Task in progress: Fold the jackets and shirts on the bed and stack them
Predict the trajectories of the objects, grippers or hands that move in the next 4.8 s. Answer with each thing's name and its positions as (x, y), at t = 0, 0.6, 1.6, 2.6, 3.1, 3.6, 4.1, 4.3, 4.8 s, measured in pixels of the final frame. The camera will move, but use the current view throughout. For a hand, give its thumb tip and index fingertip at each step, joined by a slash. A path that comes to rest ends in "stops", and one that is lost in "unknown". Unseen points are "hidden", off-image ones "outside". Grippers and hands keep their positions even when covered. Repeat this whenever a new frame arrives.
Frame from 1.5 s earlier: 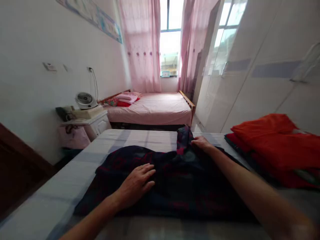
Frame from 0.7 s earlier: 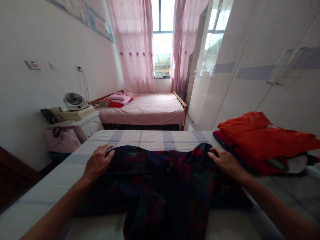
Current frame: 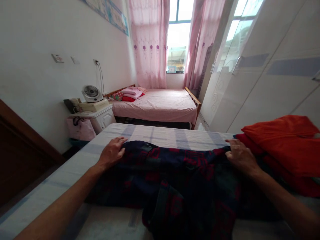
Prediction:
dark navy, red and green plaid shirt: (176, 185) (182, 184) (176, 182) (180, 183) (180, 181) (180, 178) (179, 177) (178, 178) (182, 183)
left hand: (124, 149)/(128, 140) (138, 157)/(150, 148) (127, 149)/(126, 147) (108, 171)/(115, 167) (116, 147)/(115, 152) (119, 150)/(117, 152) (108, 145)/(107, 148) (115, 148)/(113, 151) (131, 152)/(133, 145)
right hand: (228, 151)/(224, 141) (221, 164)/(215, 161) (226, 146)/(227, 146) (189, 169)/(187, 171) (188, 169)/(186, 171) (188, 170)/(185, 170) (187, 170)/(185, 170) (188, 171)/(185, 170) (192, 167)/(187, 166)

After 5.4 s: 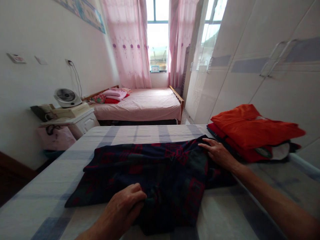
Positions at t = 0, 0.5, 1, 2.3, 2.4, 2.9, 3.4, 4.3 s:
dark navy, red and green plaid shirt: (158, 173) (161, 169) (160, 165) (161, 167) (161, 167) (161, 168) (160, 168) (163, 167)
left hand: (143, 203)/(144, 212) (113, 149)/(114, 150) unknown
right hand: (210, 151)/(200, 146) (202, 144)/(197, 143) (196, 136)/(195, 140) (171, 146)/(170, 144) (171, 147)/(170, 146) (172, 144)/(171, 146) (176, 155)/(175, 155) (185, 153)/(183, 153)

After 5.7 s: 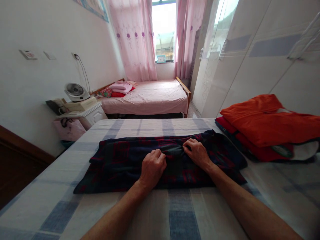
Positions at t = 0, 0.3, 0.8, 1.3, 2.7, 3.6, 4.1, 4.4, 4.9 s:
left hand: (163, 158)/(164, 161) (166, 165)/(166, 168) (171, 173)/(170, 173) (149, 152)/(146, 143) (124, 139)/(123, 141) (110, 152)/(109, 151) unknown
right hand: (185, 146)/(184, 148) (186, 146)/(184, 147) (186, 145)/(185, 145) (187, 145)/(183, 143) (215, 133)/(210, 131) (190, 140)/(189, 140) (191, 135)/(190, 138) (192, 133)/(191, 137) (190, 135)/(188, 136)

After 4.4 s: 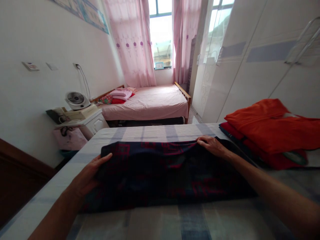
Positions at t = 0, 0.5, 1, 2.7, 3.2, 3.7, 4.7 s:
dark navy, red and green plaid shirt: (167, 173) (168, 174) (166, 175) (175, 172) (167, 172) (168, 173) (139, 176)
left hand: (118, 159)/(118, 156) (115, 156)/(117, 148) (111, 157)/(107, 143) (108, 147)/(107, 148) (153, 174)/(155, 161) (171, 180)/(168, 163) (87, 231)/(97, 218)

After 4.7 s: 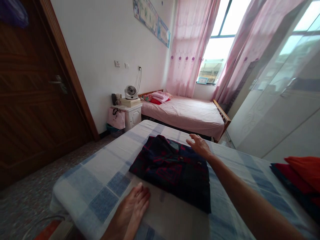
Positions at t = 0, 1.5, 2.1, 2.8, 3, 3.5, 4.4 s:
dark navy, red and green plaid shirt: (173, 170) (205, 198) (205, 200) (205, 185) (208, 186) (211, 193) (202, 193)
left hand: (140, 187)/(145, 182) (178, 159)/(175, 154) (186, 161)/(184, 158) (181, 157)/(178, 151) (180, 186)/(175, 183) (184, 194)/(176, 177) (184, 153)/(183, 150)
right hand: (185, 140)/(186, 137) (261, 208)/(252, 199) (225, 178)/(224, 173) (231, 166)/(230, 160) (252, 202)/(244, 205) (256, 218)/(243, 210) (227, 168)/(223, 162)

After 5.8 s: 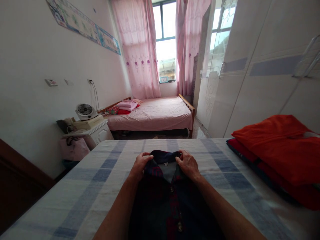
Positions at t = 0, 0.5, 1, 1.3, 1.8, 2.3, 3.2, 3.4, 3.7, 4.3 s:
dark navy, red and green plaid shirt: (170, 200) (170, 201) (170, 201) (171, 202) (171, 201) (172, 202) (172, 207) (173, 210) (170, 208) (169, 216)
left hand: (154, 155)/(151, 158) (151, 152)/(154, 155) (151, 155)/(153, 154) (159, 161)/(158, 160) (153, 153)/(154, 161) (153, 154)/(152, 160) (144, 158)/(144, 160) (142, 165)/(140, 166) (141, 171)/(143, 163) outside
right hand: (178, 157)/(178, 152) (180, 156)/(179, 156) (184, 152)/(182, 155) (185, 152)/(182, 156) (182, 152)/(181, 155) (180, 153)/(181, 156) (171, 158)/(169, 157) (172, 156)/(170, 154) (182, 154)/(177, 151) (211, 230)/(201, 214)

